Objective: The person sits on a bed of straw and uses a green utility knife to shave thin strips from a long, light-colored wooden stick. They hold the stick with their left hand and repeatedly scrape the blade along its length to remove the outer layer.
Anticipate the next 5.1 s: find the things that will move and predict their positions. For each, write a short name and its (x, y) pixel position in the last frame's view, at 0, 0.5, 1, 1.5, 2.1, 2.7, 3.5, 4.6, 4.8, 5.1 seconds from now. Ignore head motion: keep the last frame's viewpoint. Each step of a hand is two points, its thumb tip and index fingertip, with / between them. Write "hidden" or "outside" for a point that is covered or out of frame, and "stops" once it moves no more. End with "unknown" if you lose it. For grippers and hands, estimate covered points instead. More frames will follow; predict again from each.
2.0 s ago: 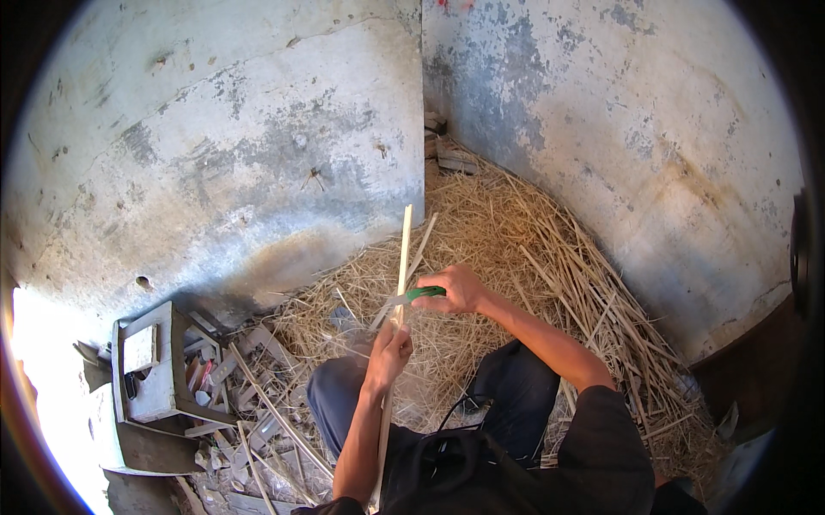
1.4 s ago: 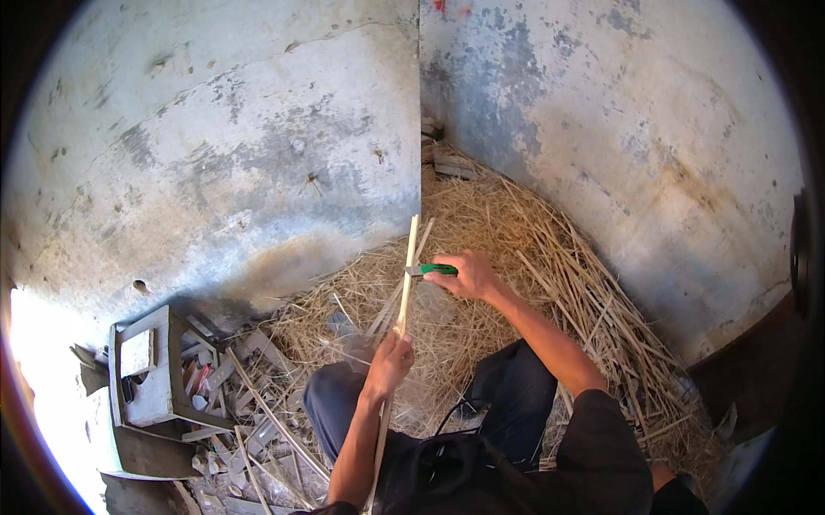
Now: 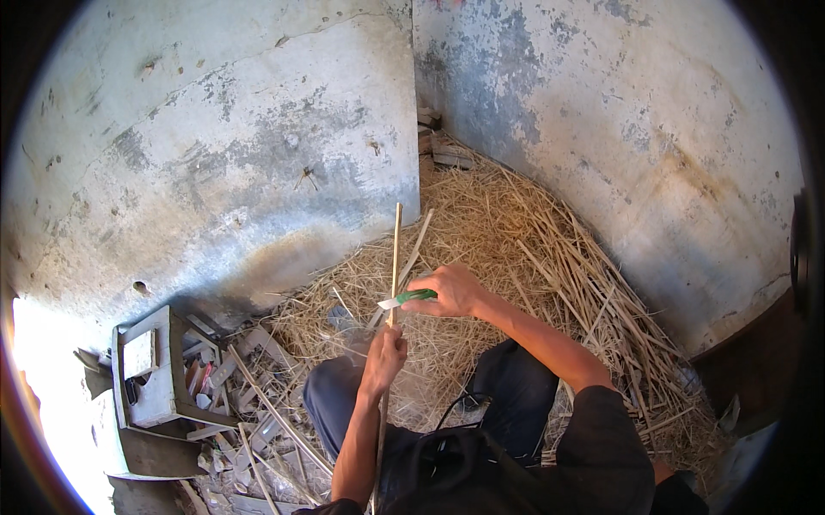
long pale wooden stick: (388, 355) (391, 355) (405, 357) (397, 354) (393, 353) (409, 360) (394, 356) (402, 364) stops
green utility knife: (411, 296) (415, 286) (494, 202) (437, 260) (419, 295) (485, 220) (422, 294) (456, 226) (492, 220) (459, 247)
left hand: (392, 326)/(398, 340) (397, 325)/(401, 344) (413, 344)/(413, 359) (410, 324)/(414, 336) (409, 327)/(411, 338) (424, 344)/(420, 365) (406, 321)/(410, 335) (412, 340)/(411, 358) (416, 337)/(417, 351) (414, 331)/(414, 338)
right hand: (406, 309)/(414, 297) (409, 300)/(415, 285) (482, 203)/(490, 205) (433, 267)/(431, 261) (417, 305)/(421, 294) (476, 218)/(478, 223) (419, 305)/(424, 291) (452, 230)/(458, 235) (481, 218)/(488, 222) (450, 254)/(453, 249)

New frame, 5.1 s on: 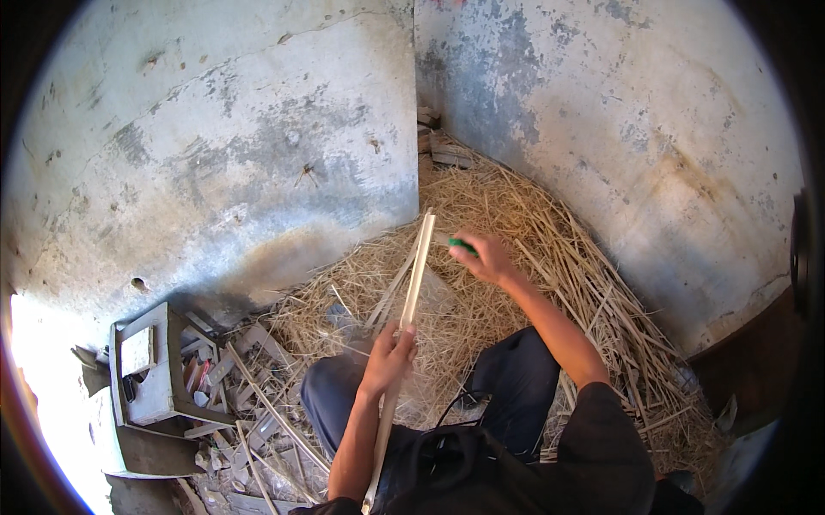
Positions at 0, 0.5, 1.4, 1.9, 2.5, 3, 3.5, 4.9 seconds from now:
green utility knife: (459, 245) (418, 293) (434, 268) (485, 216) (424, 289) (420, 286) (440, 247) (415, 295)
left hand: (414, 327)/(414, 334) (401, 321)/(402, 331) (405, 329)/(412, 334) (413, 341)/(416, 355) (409, 323)/(414, 334) (406, 325)/(407, 341) (410, 332)/(410, 347) (400, 324)/(397, 347)
right hand: (450, 252)/(452, 247) (415, 306)/(419, 290) (426, 279)/(432, 268) (474, 217)/(480, 220) (418, 301)/(424, 288) (415, 298)/(425, 287) (431, 258)/(438, 256) (414, 306)/(420, 291)

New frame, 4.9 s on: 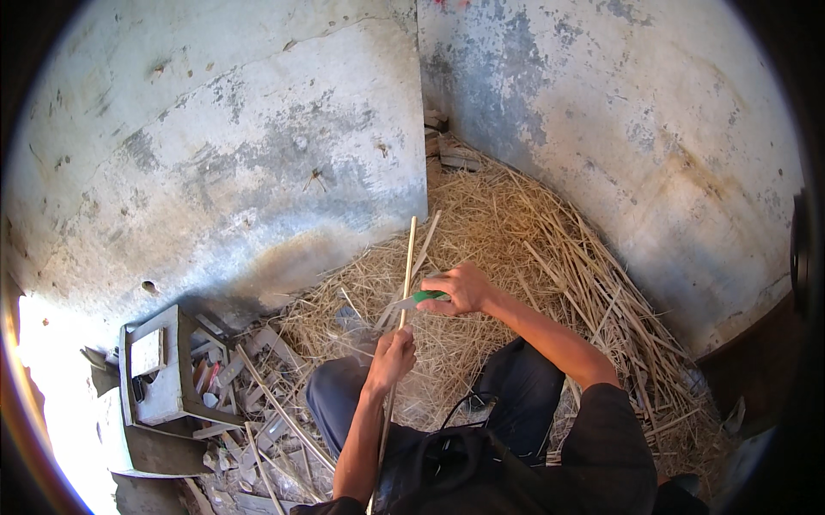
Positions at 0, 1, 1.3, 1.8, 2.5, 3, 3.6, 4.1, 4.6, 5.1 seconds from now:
long pale wooden stick: (396, 360) (408, 364) (413, 366) (414, 365) (398, 364) (397, 364) (400, 369) (398, 364) (397, 366) (408, 374)
green utility knife: (423, 297) (487, 228) (466, 236) (465, 238) (424, 303) (431, 293) (490, 217) (426, 298) (431, 288) (492, 201)
left hand: (408, 326)/(405, 349) (427, 338)/(425, 353) (431, 333)/(433, 348) (423, 332)/(433, 335) (404, 323)/(414, 337) (405, 324)/(413, 339) (411, 334)/(417, 350) (406, 324)/(415, 338) (406, 326)/(414, 342) (417, 341)/(419, 361)
right hand: (421, 309)/(427, 294) (477, 230)/(478, 227) (449, 246)/(447, 247) (450, 247)/(449, 249) (422, 314)/(426, 300) (425, 306)/(432, 292) (480, 221)/(483, 225) (423, 309)/(428, 295) (426, 300)/(435, 287) (475, 215)/(478, 215)

